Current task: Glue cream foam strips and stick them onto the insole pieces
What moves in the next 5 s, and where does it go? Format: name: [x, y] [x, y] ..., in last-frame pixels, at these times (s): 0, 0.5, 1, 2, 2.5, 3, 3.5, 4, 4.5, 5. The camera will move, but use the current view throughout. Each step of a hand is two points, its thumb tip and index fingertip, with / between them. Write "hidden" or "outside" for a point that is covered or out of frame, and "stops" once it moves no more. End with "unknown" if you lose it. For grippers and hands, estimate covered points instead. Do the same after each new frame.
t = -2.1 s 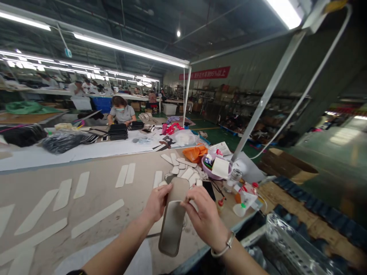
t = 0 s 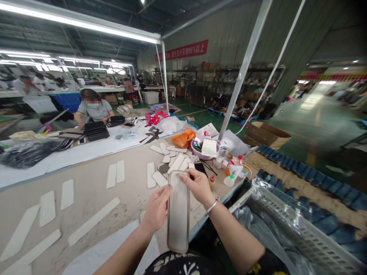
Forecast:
cream foam strip: [178, 212] [180, 211] [183, 195] [121, 230] [123, 223] [120, 217] [117, 224] [122, 218] [93, 229] [123, 209]
beige insole piece: [178, 213] [180, 213] [183, 196] [122, 231] [124, 224] [120, 218] [117, 225] [124, 219] [123, 196] [124, 210]
left hand: [174, 188]/[179, 185] [180, 201]/[184, 199] [171, 214]/[173, 211] [121, 218]/[130, 214] [129, 215]/[135, 213] [115, 192]/[126, 190] [122, 191]/[129, 193] [121, 189]/[124, 194] [116, 181]/[122, 185] [122, 181]/[129, 187]
right hand: [180, 176]/[183, 182] [186, 172]/[190, 178] [203, 167]/[204, 172] [144, 229]/[143, 222] [131, 187]/[128, 183] [127, 184]/[128, 182] [128, 191]/[124, 194] [129, 198]/[125, 201] [121, 203]/[117, 206] [136, 183]/[135, 186]

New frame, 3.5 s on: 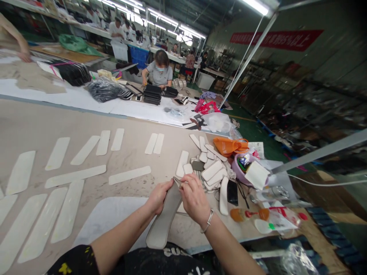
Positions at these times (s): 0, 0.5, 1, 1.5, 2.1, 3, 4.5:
cream foam strip: [164, 216] [170, 213] [159, 220] [174, 204] [178, 208] [139, 227] [135, 233]
beige insole piece: [165, 217] [171, 214] [174, 185] [175, 205] [178, 210] [139, 230] [135, 234]
left hand: [175, 180]/[178, 185] [176, 179]/[175, 184] [175, 168]/[175, 173] [186, 177]/[186, 185] [175, 219]/[179, 215] [120, 229]/[119, 229] [112, 236]/[114, 230]
right hand: [184, 188]/[179, 188] [183, 196]/[178, 197] [191, 214]/[188, 216] [197, 187]/[195, 189] [205, 185]/[205, 186] [164, 215]/[166, 222] [152, 240]/[154, 218]

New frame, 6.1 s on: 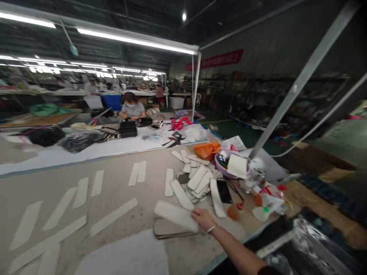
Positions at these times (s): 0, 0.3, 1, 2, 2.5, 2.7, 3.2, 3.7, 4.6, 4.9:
cream foam strip: [177, 216] [205, 167] stops
beige insole piece: [177, 217] [205, 168] stops
beige insole piece: [172, 228] [172, 228] [177, 225] [155, 223] [149, 237] [146, 244] [137, 264] stops
cream foam strip: [97, 183] [97, 183] [97, 183] [97, 183] [99, 182] [98, 181] [104, 199] [122, 267] [141, 261] [141, 263]
right hand: [192, 224]/[191, 228] [205, 192]/[205, 189] [190, 236]/[181, 219] [167, 228]/[157, 226] unknown

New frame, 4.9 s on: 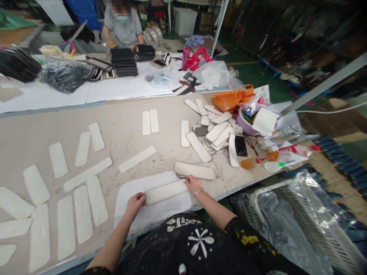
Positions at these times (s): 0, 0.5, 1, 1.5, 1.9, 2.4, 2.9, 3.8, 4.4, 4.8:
left hand: [145, 197]/[146, 199] [146, 196]/[146, 199] [146, 196]/[145, 198] [145, 196]/[145, 198] [146, 195]/[145, 197] [146, 194]/[143, 200] [147, 194]/[143, 200] [147, 194]/[143, 200] [145, 198]/[141, 198] [166, 198]/[168, 186]
right hand: [185, 182]/[186, 181] [185, 182]/[186, 181] [185, 183]/[186, 181] [185, 183]/[186, 181] [185, 182]/[186, 180] [185, 182]/[186, 180] [171, 195]/[169, 182] [170, 202]/[170, 185] [181, 197]/[183, 182] [181, 196]/[181, 182]

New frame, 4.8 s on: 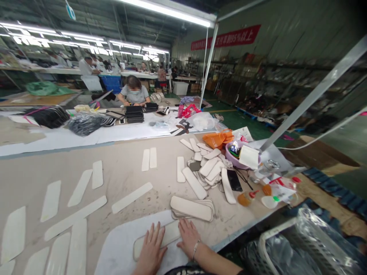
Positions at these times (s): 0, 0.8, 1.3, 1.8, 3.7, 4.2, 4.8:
beige insole piece: [166, 236] [163, 240] [203, 166] [216, 159] stops
cream foam strip: [166, 235] [164, 237] [202, 165] [216, 158] stops
cream foam strip: [97, 174] [97, 174] [97, 174] [97, 174] [111, 178] [146, 230] [157, 269]
beige insole piece: [191, 208] [191, 208] [191, 208] [186, 208] [160, 234] [161, 246] [161, 246]
right hand: [176, 243]/[177, 224] [180, 232]/[179, 227] [212, 182]/[212, 182] [199, 219]/[193, 209] [180, 227]/[177, 226] [174, 210]/[172, 208] [181, 237]/[178, 233]

